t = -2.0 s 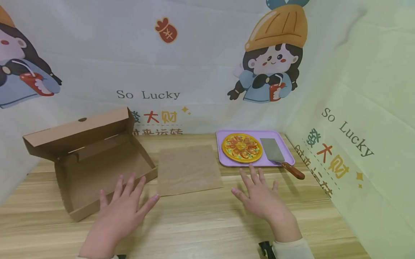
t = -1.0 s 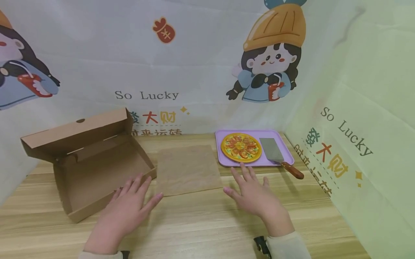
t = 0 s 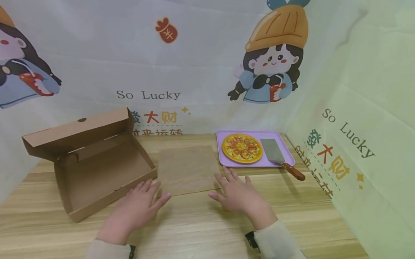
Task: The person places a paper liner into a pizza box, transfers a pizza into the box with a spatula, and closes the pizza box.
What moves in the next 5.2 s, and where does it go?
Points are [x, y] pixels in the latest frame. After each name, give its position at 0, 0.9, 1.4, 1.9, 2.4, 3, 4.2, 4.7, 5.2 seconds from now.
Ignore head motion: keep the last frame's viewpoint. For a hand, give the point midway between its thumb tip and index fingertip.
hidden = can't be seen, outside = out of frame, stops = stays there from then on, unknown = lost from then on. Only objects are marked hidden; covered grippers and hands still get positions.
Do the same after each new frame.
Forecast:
brown paper liner: [188, 169] [188, 169] [189, 168] [188, 168] [189, 169] [191, 169] [189, 167] [184, 165] [171, 166]
left hand: [164, 184] [165, 197] [166, 193] [161, 182] [163, 182] [160, 183] [160, 175] [155, 175] [142, 179]

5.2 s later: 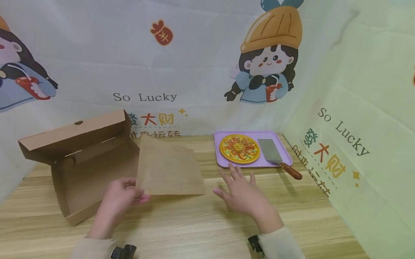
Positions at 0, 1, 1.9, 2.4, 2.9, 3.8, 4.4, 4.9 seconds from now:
brown paper liner: [169, 168] [137, 170] [108, 164] [106, 167] [105, 168] [104, 170] stops
left hand: [140, 181] [109, 189] [83, 182] [84, 187] unknown
right hand: [211, 175] [210, 175] [212, 175] [212, 175] [214, 176] [215, 177] [220, 176] [222, 175]

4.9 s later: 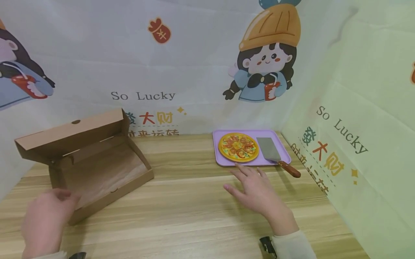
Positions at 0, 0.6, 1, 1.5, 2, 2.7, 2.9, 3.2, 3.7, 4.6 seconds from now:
left hand: [80, 190] [78, 195] [81, 200] [84, 199] [87, 198] stops
right hand: [221, 174] [229, 169] [236, 167] [251, 162] [269, 159] [273, 167] [272, 167] stops

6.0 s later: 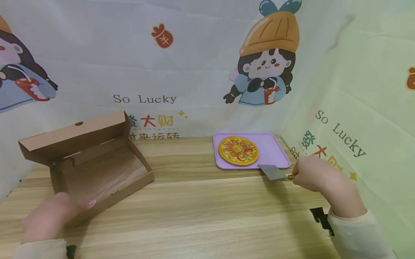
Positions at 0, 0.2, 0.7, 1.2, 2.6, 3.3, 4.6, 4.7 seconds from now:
metal spatula with wooden handle: [283, 176] [280, 176] [270, 175] [264, 174] [257, 174] [253, 174] [251, 172] [250, 172]
right hand: [282, 180] [282, 180] [275, 175] [267, 172] [261, 176] [256, 178] [254, 176] [253, 176]

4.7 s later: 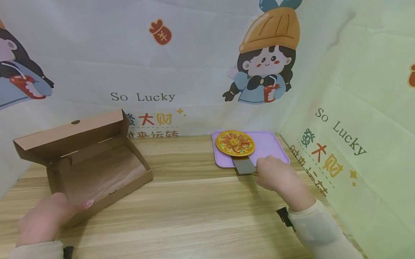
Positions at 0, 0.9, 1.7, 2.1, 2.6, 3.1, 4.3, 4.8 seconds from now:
metal spatula with wooden handle: [250, 170] [246, 164] [245, 163] [243, 161] stops
right hand: [253, 174] [248, 171] [245, 170] [244, 170] [242, 168] [241, 167] [235, 165] [236, 163]

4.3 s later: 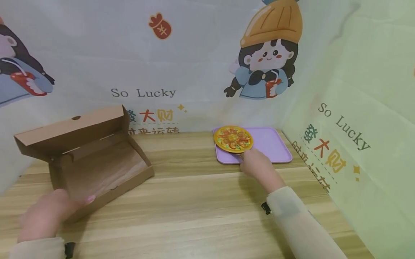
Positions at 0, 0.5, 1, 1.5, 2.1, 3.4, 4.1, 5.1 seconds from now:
metal spatula with wooden handle: [241, 156] [243, 157] [244, 157] [246, 156] [246, 153] [245, 156] [241, 157] [218, 159]
toy pizza: [233, 139] [234, 139] [234, 139] [235, 139] [233, 137] [230, 139] [226, 140] [199, 145]
right hand: [236, 161] [237, 160] [239, 160] [240, 158] [241, 156] [239, 157] [236, 159] [219, 160]

